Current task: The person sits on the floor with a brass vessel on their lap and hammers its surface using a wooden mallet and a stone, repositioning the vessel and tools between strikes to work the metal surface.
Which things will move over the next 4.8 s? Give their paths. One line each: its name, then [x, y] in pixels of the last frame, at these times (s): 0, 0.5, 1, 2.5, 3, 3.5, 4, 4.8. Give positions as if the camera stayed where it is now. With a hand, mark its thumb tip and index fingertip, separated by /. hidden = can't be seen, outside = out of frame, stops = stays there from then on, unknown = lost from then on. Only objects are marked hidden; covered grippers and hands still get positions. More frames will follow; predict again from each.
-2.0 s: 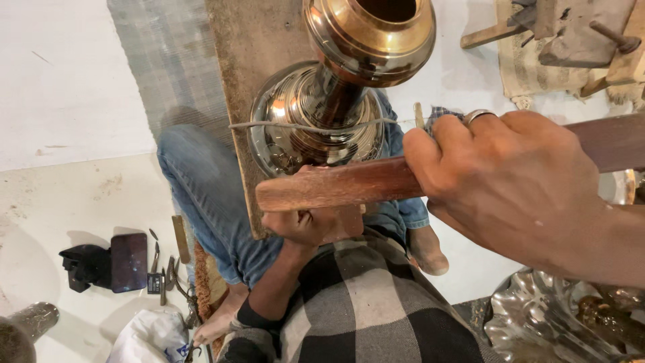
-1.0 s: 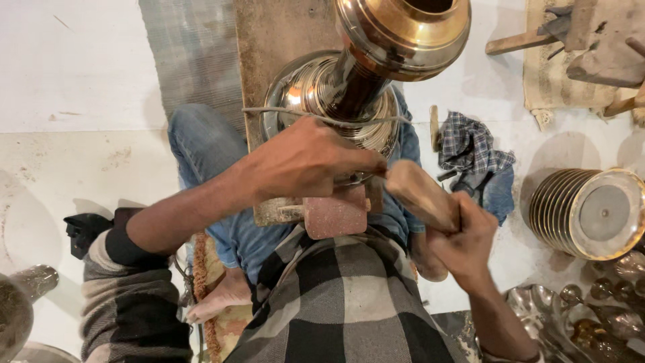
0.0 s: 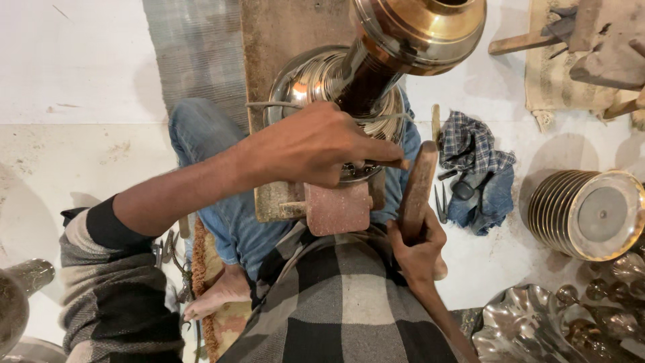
wooden mallet stick: [416, 202] [418, 220] [464, 209] [458, 157] [430, 154] [445, 206] [432, 195] [421, 192]
small metal chisel: [385, 163] [383, 172] [374, 166] hidden [326, 165] [359, 175] [362, 155] [368, 162]
left hand: [348, 153]/[404, 151] [353, 158]/[399, 167] [365, 185]/[393, 157] [310, 178]/[313, 169] [310, 168]/[320, 161] [355, 181]/[367, 162] [342, 162]/[373, 140] [343, 161]/[385, 148]
right hand: [390, 221]/[408, 205] [408, 231]/[433, 215] [426, 230]/[445, 200] [429, 180]/[357, 141] [447, 176]/[431, 137] [446, 220]/[454, 189] [412, 230]/[434, 186] [403, 223]/[428, 181]

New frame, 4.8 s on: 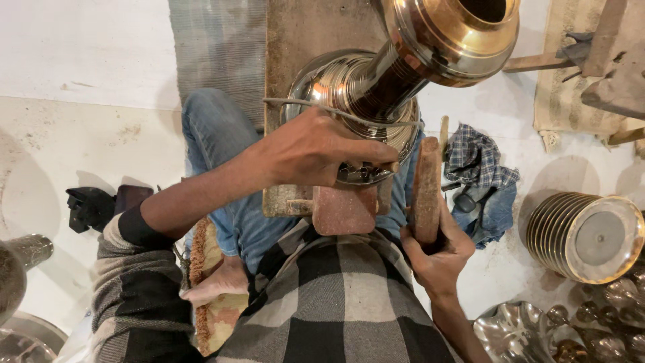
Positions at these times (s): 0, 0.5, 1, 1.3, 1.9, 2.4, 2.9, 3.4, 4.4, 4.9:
wooden mallet stick: [426, 200] [434, 208] [450, 182] [455, 174] [434, 166] [427, 174] [439, 199] [451, 227] [434, 200] [436, 187]
small metal chisel: [378, 166] [373, 169] [352, 165] hidden hidden hidden hidden [366, 183] [352, 166] hidden
left hand: [353, 163]/[397, 153] [367, 176]/[394, 156] [328, 158]/[354, 145] [316, 164]/[322, 164] [313, 171]/[311, 164] [315, 171]/[321, 164] [349, 188]/[349, 165] [342, 185]/[367, 171] [351, 186]/[368, 156] [325, 167]/[344, 145]
right hand: [406, 229]/[434, 190] [438, 229]/[460, 206] [467, 210]/[453, 165] [455, 180]/[426, 148] [431, 186]/[357, 137] [429, 188]/[382, 141] [457, 218]/[445, 189] [432, 226]/[440, 204] [446, 215]/[464, 196] [446, 207]/[436, 160]

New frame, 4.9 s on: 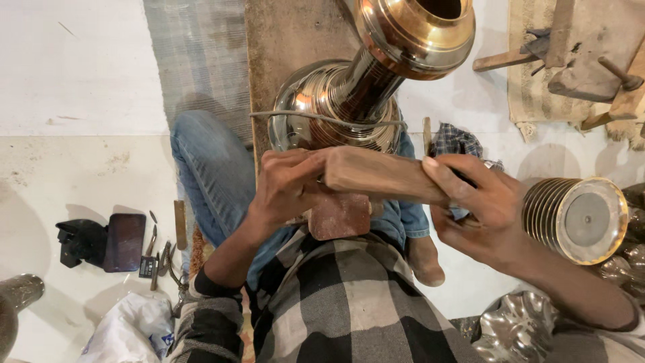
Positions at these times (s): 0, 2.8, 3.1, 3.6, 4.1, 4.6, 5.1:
wooden mallet stick: [423, 182] [404, 159] [404, 168] [456, 173] [418, 184] [414, 191] [403, 165]
small metal chisel: hidden hidden hidden [296, 147] [358, 142] [347, 155] [347, 169]
left hand: [316, 174]/[331, 151] [244, 274]/[236, 290] [227, 258]/[216, 273] [294, 150]/[294, 119] [358, 151]/[359, 124] [350, 164]/[352, 144] [332, 181]/[349, 152]
right hand: [435, 200]/[420, 154] [389, 168]/[385, 167] [388, 163]/[383, 161] [412, 175]/[429, 158] [385, 202]/[391, 192] [388, 210]/[393, 201] [414, 197]/[422, 175]

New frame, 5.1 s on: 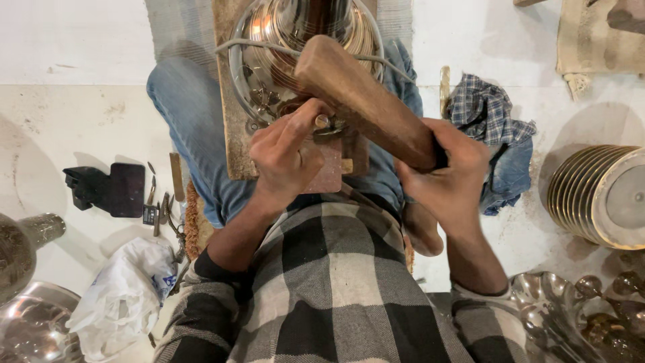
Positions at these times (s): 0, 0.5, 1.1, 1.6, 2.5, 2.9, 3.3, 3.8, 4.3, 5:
wooden mallet stick: [388, 119] [441, 133] [411, 158] [409, 182] [447, 156] [401, 123] [395, 87] [439, 127] [417, 165] [430, 194]
small metal chisel: [321, 122] hidden hidden [368, 133] [346, 133] [304, 106] [299, 117] [326, 119] [351, 120] [359, 139]
left hand: [308, 135]/[319, 100] [324, 131]/[317, 118] [342, 136]/[351, 120] [332, 115]/[368, 121] [329, 128]/[341, 120] [295, 108]/[303, 91] [295, 120]/[296, 102] [299, 125]/[315, 108] [328, 119]/[353, 110] [330, 121]/[367, 131]
right hand: [398, 157]/[409, 131] [445, 126]/[456, 123] [424, 180]/[435, 162] [382, 197]/[392, 194] [436, 174]/[444, 159] [414, 156]/[427, 142] [429, 122]/[438, 107] [458, 152]/[476, 130] [426, 185]/[433, 176] [388, 177]/[393, 179]

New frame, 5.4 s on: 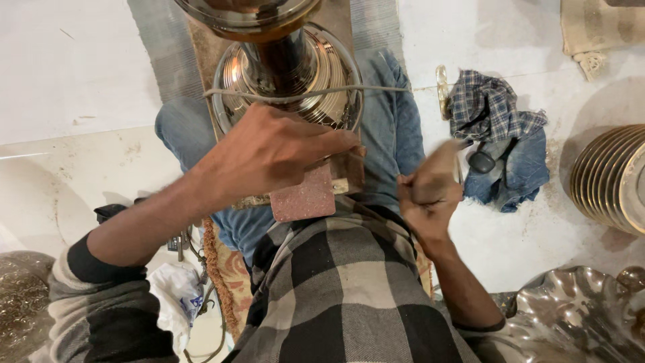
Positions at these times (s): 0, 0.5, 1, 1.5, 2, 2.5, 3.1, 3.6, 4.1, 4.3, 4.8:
wooden mallet stick: [433, 179] [444, 143] [434, 157] [366, 136] [404, 116] [428, 144] [409, 172] [392, 186] [447, 182] [451, 163] [415, 146]
small metal chisel: [348, 150] [324, 143] [297, 140] [282, 135] hidden hidden [341, 139] [348, 130] [355, 140] [352, 132] [336, 124]
left hand: [323, 141]/[351, 139] [290, 155]/[316, 127] [284, 140]/[284, 118] [282, 136]/[273, 116] [289, 150]/[280, 131] [282, 144]/[291, 109] [311, 135]/[340, 126] [318, 131]/[355, 115] [320, 134]/[360, 128] [325, 127]/[356, 121] [336, 149]/[345, 113]
right hand: [402, 186]/[407, 185] [440, 166]/[450, 154] [445, 174]/[467, 164] [390, 173]/[389, 110] [439, 146]/[378, 103] [452, 155]/[433, 113] [423, 200]/[439, 159] [382, 214]/[405, 175] [406, 199]/[424, 182] [416, 197]/[434, 168] [434, 173]/[445, 127]

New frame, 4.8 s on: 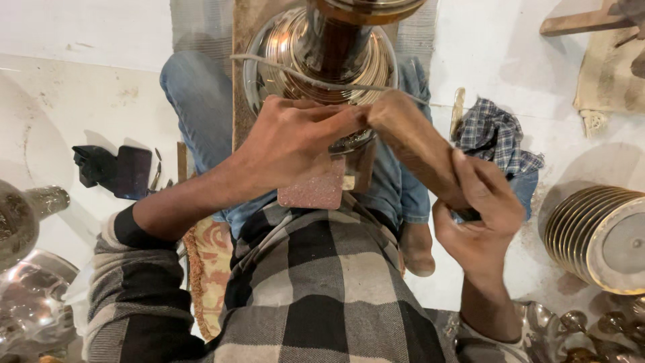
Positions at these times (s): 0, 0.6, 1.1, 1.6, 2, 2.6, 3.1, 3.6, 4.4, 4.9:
wooden mallet stick: [431, 161] [438, 163] [423, 144] [483, 123] [478, 139] [478, 156] [421, 188] [457, 177] [447, 154] [495, 151]
small metal chisel: [361, 121] [344, 131] [330, 100] [335, 108] [339, 114] [384, 113] [392, 132] [388, 130] [371, 113] [370, 119]
left hand: [353, 146]/[374, 112] [335, 121]/[342, 109] [325, 105]/[326, 81] [319, 120]/[314, 96] [323, 120]/[344, 79] [336, 118]/[386, 97] [354, 120]/[395, 115] [350, 119]/[392, 116] [336, 128]/[366, 103] [336, 139]/[359, 105]
right hand: [443, 192]/[466, 150] [451, 202]/[473, 156] [436, 182]/[452, 137] [500, 161]/[454, 91] [504, 177]/[504, 104] [452, 196]/[475, 154] [406, 211]/[441, 184] [418, 202]/[454, 173] [450, 190]/[472, 141] [462, 194]/[488, 145]

